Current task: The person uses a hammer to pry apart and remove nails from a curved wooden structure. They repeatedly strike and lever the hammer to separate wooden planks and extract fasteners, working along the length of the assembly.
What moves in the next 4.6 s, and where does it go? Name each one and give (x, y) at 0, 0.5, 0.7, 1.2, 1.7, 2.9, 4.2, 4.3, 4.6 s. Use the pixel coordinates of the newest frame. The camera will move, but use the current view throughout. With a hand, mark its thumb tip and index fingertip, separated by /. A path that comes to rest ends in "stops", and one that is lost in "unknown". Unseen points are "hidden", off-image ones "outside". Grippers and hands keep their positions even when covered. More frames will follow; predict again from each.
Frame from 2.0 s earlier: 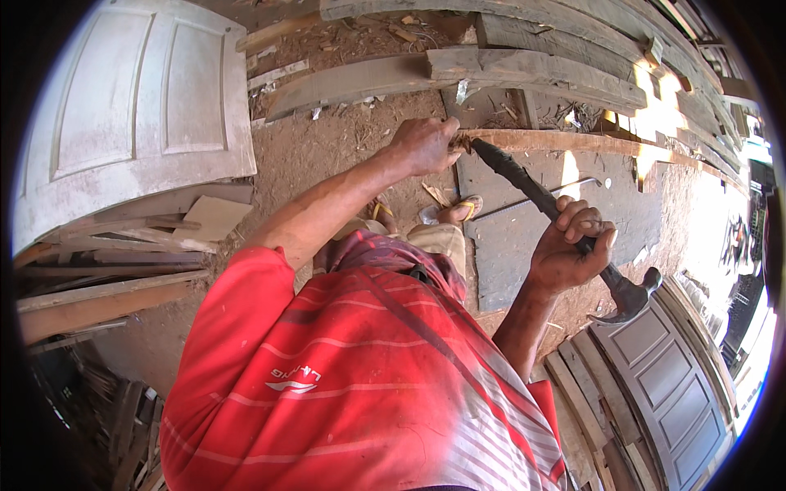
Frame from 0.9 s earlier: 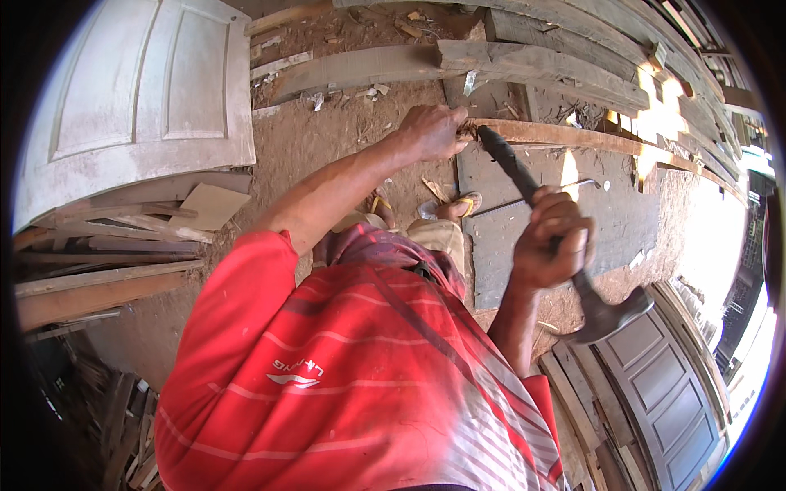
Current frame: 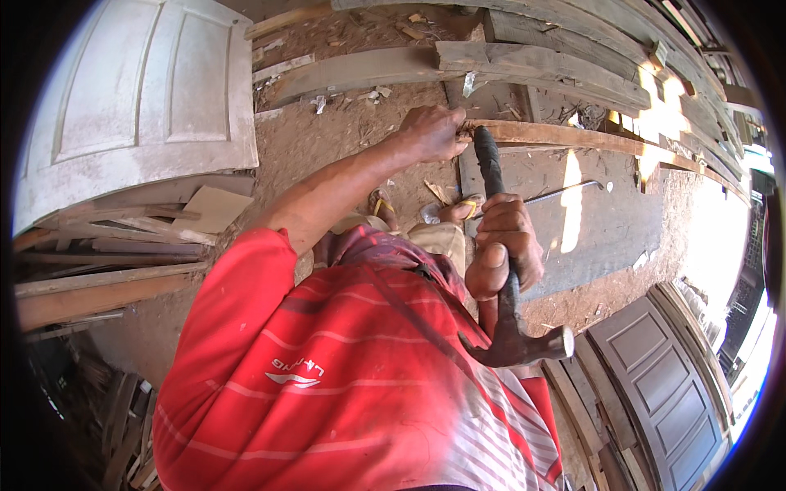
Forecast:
claw hammer with black handle: (504, 252) (440, 246) (526, 250) (603, 200) (532, 206) (494, 194) (529, 190) (553, 204) (512, 185)
long reddish-brown wooden plank: (596, 140) (608, 143) (612, 145) (616, 149) (612, 147) (609, 141) (600, 140) (608, 141) (600, 139)
left hand: (466, 147)/(458, 119) (460, 144)/(449, 122) (458, 147)/(446, 124) (462, 149)/(451, 117) (448, 149)/(437, 124) (455, 141)/(437, 116) (458, 145)/(442, 123) stops
right hand: (506, 249)/(492, 236) (422, 212)/(440, 223) (518, 225)/(507, 230) (590, 150)/(569, 156) (514, 208)/(514, 204) (489, 210)/(485, 208) (511, 203)/(512, 212) (530, 213)/(523, 215) (501, 199)/(513, 208)

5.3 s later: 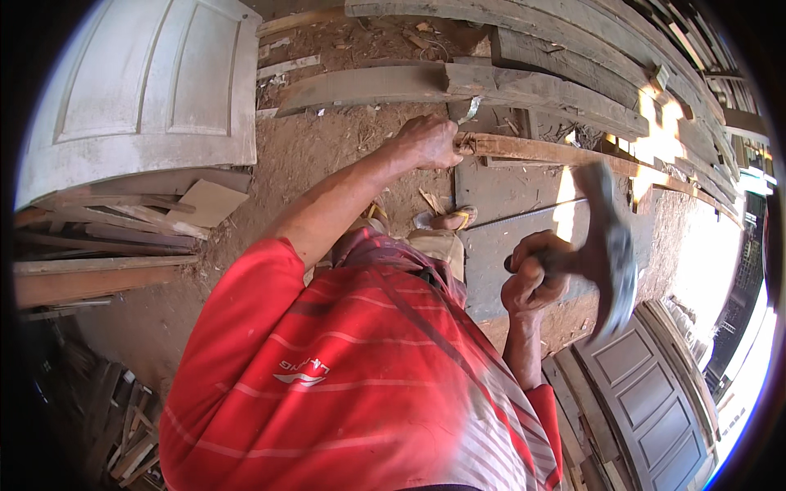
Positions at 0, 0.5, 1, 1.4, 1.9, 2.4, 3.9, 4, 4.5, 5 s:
claw hammer with black handle: (559, 260) (545, 267) (525, 238) (525, 227) (500, 209) (501, 221) (486, 253) (486, 216) (486, 193) (506, 201)
left hand: (457, 163)/(441, 143) (456, 162)/(442, 142) (454, 161)/(441, 139) (450, 159)/(441, 142) (448, 156)/(440, 140) (447, 159)/(438, 144) (441, 147)/(438, 131) stops
right hand: (524, 248)/(522, 244) (511, 238)/(511, 235) (494, 218)/(502, 217) (495, 212)/(498, 215) (485, 217)/(493, 219) (485, 223)/(490, 230) (472, 224)/(489, 220) (476, 213)/(492, 213) (478, 211)/(493, 215) (486, 208)/(501, 212)

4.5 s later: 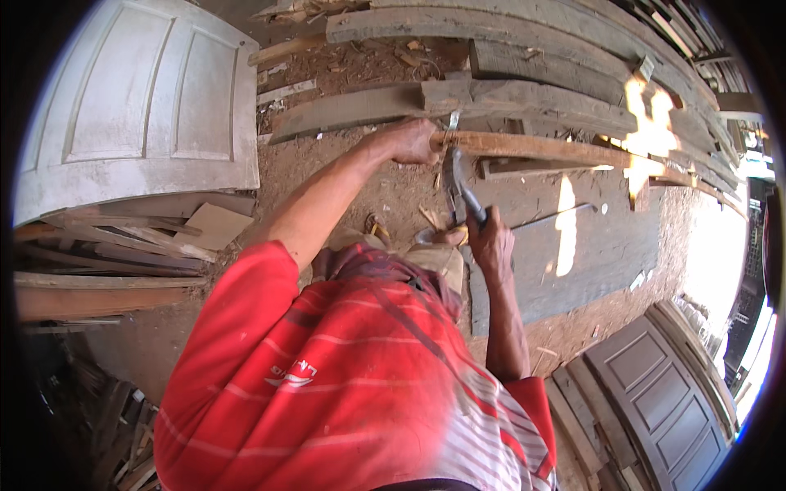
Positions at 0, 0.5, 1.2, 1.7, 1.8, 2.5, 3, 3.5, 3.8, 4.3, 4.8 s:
claw hammer with black handle: (474, 206) (493, 212) (479, 213) (476, 220) (476, 222) (493, 221) (502, 219) (503, 223) (650, 182) (449, 272) (635, 202)
long reddish-brown wooden plank: (586, 153) (587, 162) (588, 161) (587, 161) (586, 160) (573, 163) (569, 160) stops
right hand: (468, 225)/(483, 227) (474, 220)/(490, 223) (467, 219)/(478, 225) (462, 217)/(461, 237) (462, 222)/(463, 237) (487, 224)/(500, 233) (497, 220)/(508, 235) (504, 221)/(514, 232) (602, 203)/(590, 206) (455, 292)/(466, 294) (578, 202)/(566, 195)

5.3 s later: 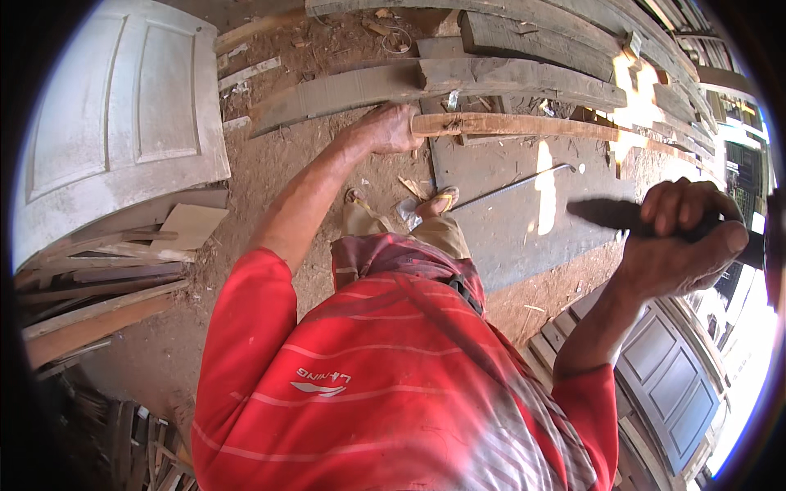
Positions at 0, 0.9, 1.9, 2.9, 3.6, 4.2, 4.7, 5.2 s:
claw hammer with black handle: (700, 228) (471, 198) (608, 419) (622, 415) (623, 415) (632, 409) (641, 400) (647, 386)
long reddish-brown wooden plank: (562, 126) (577, 132) (585, 122) (588, 122) (590, 124) (584, 121) (581, 117) (577, 113)
left hand: (415, 143)/(410, 125) (418, 146)/(415, 127) (395, 136)/(390, 125) (390, 134)/(387, 113) (396, 134)/(395, 115) (389, 135)/(386, 108) (395, 135)/(387, 114) (384, 137)/(376, 116)
right hand: (690, 222)/(662, 194) (460, 218)/(471, 221) (589, 484)/(610, 477) (603, 464)/(620, 454) (607, 456)/(623, 445) (616, 446)/(630, 435) (626, 434)/(638, 423) (636, 421)/(647, 409)

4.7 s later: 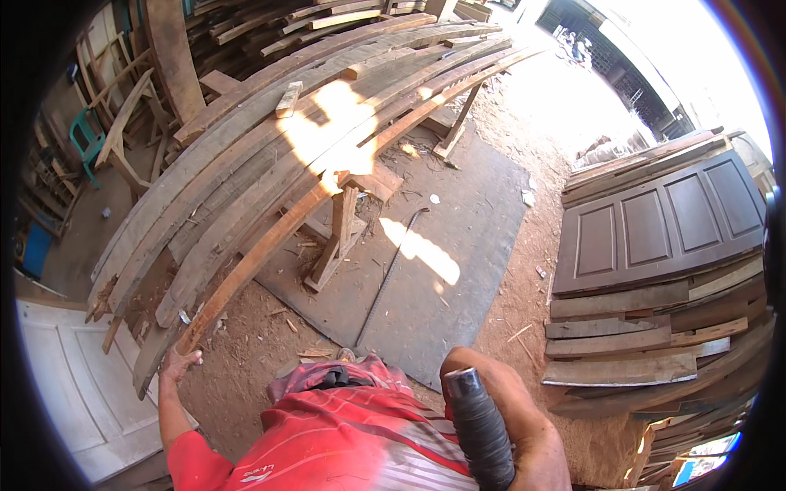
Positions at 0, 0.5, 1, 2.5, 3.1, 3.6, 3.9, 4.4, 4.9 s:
claw hammer with black handle: (484, 442) (448, 428) (339, 404) (390, 199) (379, 208) stops
long reddish-brown wooden plank: (314, 198) (314, 197) (317, 202) (358, 195) (353, 224) (366, 211) (362, 213) (362, 218) (356, 214)
left hand: (200, 355)/(194, 343) (199, 359)/(192, 347) (202, 364)/(196, 353) (198, 381)/(199, 377) (205, 381)/(205, 393) (207, 384)/(217, 391) (210, 382)/(218, 389) (213, 388)/(222, 394) (201, 381)/(210, 388)
right hand: outside/(492, 487) (475, 489)/(477, 464) (381, 471)/(387, 437) (381, 190)/(374, 208) (361, 201)/(370, 218) (368, 200)/(380, 219) (367, 202)/(380, 219) (365, 199)/(377, 217) (364, 199)/(374, 213)

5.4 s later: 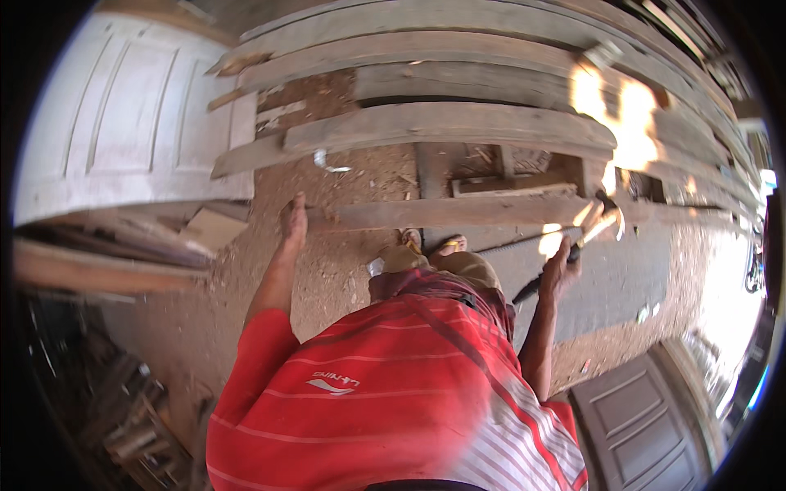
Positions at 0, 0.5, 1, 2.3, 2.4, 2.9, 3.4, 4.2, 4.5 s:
claw hammer with black handle: (572, 253) (565, 241) (615, 254) (624, 215) (588, 213) (598, 238) (629, 223) (553, 157) (592, 178)
long reddish-brown wooden plank: (510, 210) (529, 196) (564, 198) stops
left hand: (300, 194)/(303, 203) (302, 176)/(305, 187) (374, 195)/(368, 189) (465, 215)/(450, 180) (467, 215)/(451, 181) (468, 218)/(458, 177) (468, 213)/(459, 177) (463, 166)/(449, 179) (457, 166)/(443, 172)
right hand: (566, 235)/(557, 253) (563, 234)/(555, 249) (615, 261)/(616, 239) (594, 243)/(591, 242) (574, 240)/(575, 238) (597, 253)/(599, 261) (631, 215)/(618, 212) (504, 142)/(515, 130) (565, 172)/(562, 160)

